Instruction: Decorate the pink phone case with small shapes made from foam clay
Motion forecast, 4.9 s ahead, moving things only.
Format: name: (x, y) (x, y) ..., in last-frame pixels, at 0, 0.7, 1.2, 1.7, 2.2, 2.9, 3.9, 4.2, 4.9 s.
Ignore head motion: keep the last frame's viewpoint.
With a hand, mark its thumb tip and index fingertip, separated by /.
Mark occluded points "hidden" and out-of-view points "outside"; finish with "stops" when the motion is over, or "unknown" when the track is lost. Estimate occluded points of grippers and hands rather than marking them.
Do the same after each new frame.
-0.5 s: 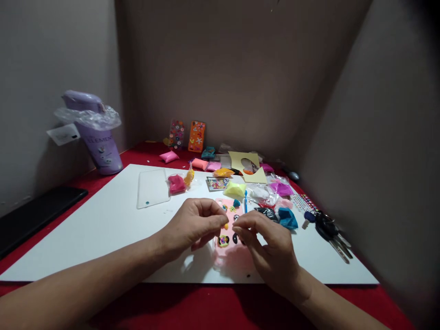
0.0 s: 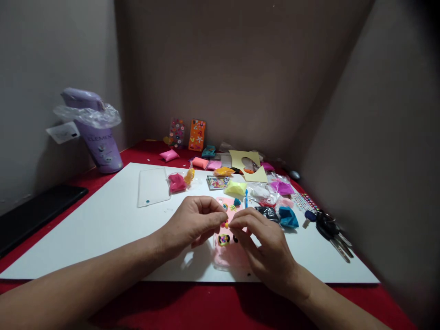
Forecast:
left hand: (231, 215)/(224, 222) (231, 215)/(224, 221) (232, 215)/(224, 222) (230, 215)/(224, 221) (229, 215)/(224, 221) (233, 224)/(231, 231) (235, 220)/(229, 229) (233, 221)/(229, 228) (230, 222)/(230, 225)
right hand: (238, 231)/(231, 234) (234, 232)/(231, 238) (234, 233)/(228, 238) (230, 237)/(221, 236) (236, 232)/(230, 235) (235, 230)/(231, 225) (240, 231)/(232, 225) stops

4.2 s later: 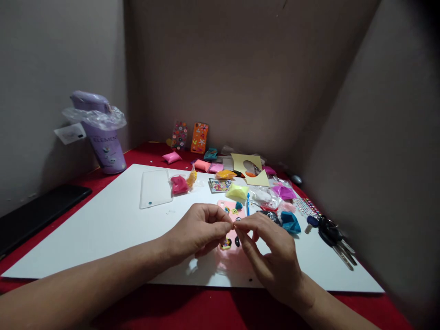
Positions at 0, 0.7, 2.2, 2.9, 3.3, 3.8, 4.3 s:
right hand: (243, 235)/(235, 229) (244, 235)/(236, 230) (243, 230)/(240, 230) (241, 221)/(237, 231) (241, 226)/(237, 228) (246, 223)/(238, 224) (249, 220)/(250, 226)

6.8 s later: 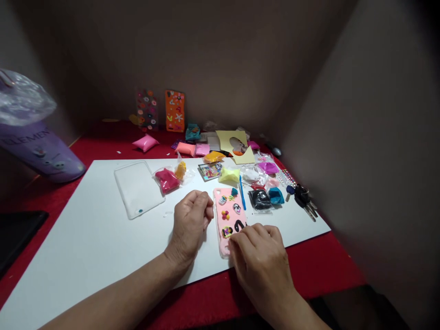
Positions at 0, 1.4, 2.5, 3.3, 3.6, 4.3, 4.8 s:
left hand: (209, 192)/(211, 206) (246, 225)/(249, 226) (242, 211)/(235, 227) (238, 212)/(233, 229) (230, 203)/(227, 217) stops
right hand: (235, 238)/(233, 247) (250, 224)/(251, 237) (249, 225)/(242, 221) (251, 228)/(246, 226) (247, 232)/(244, 234) (237, 232)/(230, 230) (238, 230)/(230, 227)

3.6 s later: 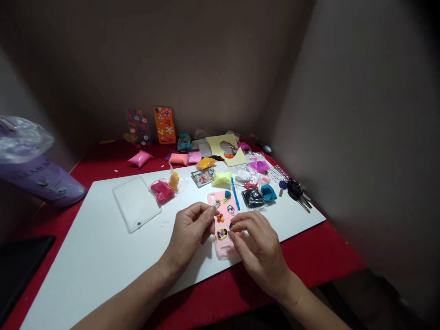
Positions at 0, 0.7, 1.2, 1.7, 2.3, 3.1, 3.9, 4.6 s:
left hand: (218, 207)/(217, 220) (216, 206)/(216, 220) (216, 207)/(216, 220) (227, 216)/(222, 242) (237, 224)/(234, 240) (241, 231)/(232, 245) (217, 203)/(217, 220) (214, 201)/(214, 219)
right hand: (236, 232)/(233, 235) (229, 233)/(223, 232) (230, 231)/(222, 229) (239, 238)/(230, 232) (248, 234)/(241, 230) (246, 240)/(239, 234) (238, 236)/(232, 233) (232, 238)/(225, 237)

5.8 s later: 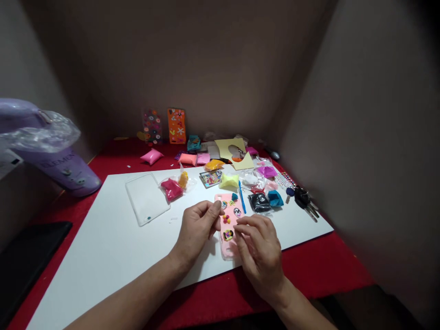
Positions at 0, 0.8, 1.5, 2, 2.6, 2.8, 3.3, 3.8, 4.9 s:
small piece of yellow foam clay: hidden (218, 236) (229, 233) (239, 231) (243, 235) (242, 236) (242, 236) hidden hidden
left hand: (222, 201)/(224, 216) (217, 204)/(216, 206) (215, 226)/(217, 231) (241, 226)/(235, 232) (245, 230)/(236, 240) (244, 231)/(235, 241) (245, 231)/(235, 240) (247, 230)/(236, 237) (232, 210)/(224, 217)
right hand: (241, 234)/(235, 230) (253, 237)/(247, 232) (254, 237)/(250, 233) (248, 240)/(244, 235) (248, 241)/(243, 237) (248, 243)/(243, 239) (248, 241)/(243, 238) (254, 239)/(251, 237) (249, 237)/(245, 237)

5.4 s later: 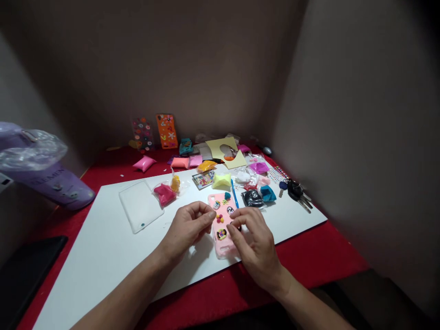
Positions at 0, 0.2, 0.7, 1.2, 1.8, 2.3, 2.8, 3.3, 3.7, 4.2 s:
left hand: (219, 211)/(213, 218) (217, 208)/(211, 217) (215, 208)/(210, 216) (215, 208)/(210, 216) (215, 208)/(210, 216) (216, 208)/(210, 216) (216, 209)/(210, 216) (215, 207)/(210, 216) (217, 210)/(213, 219) (221, 216)/(215, 233)
right hand: (234, 225)/(232, 230) (230, 221)/(226, 224) (234, 228)/(229, 229) (229, 232)/(223, 232) (227, 231)/(219, 230) (228, 230)/(220, 230) (227, 230)/(221, 232) (236, 227)/(229, 232) stops

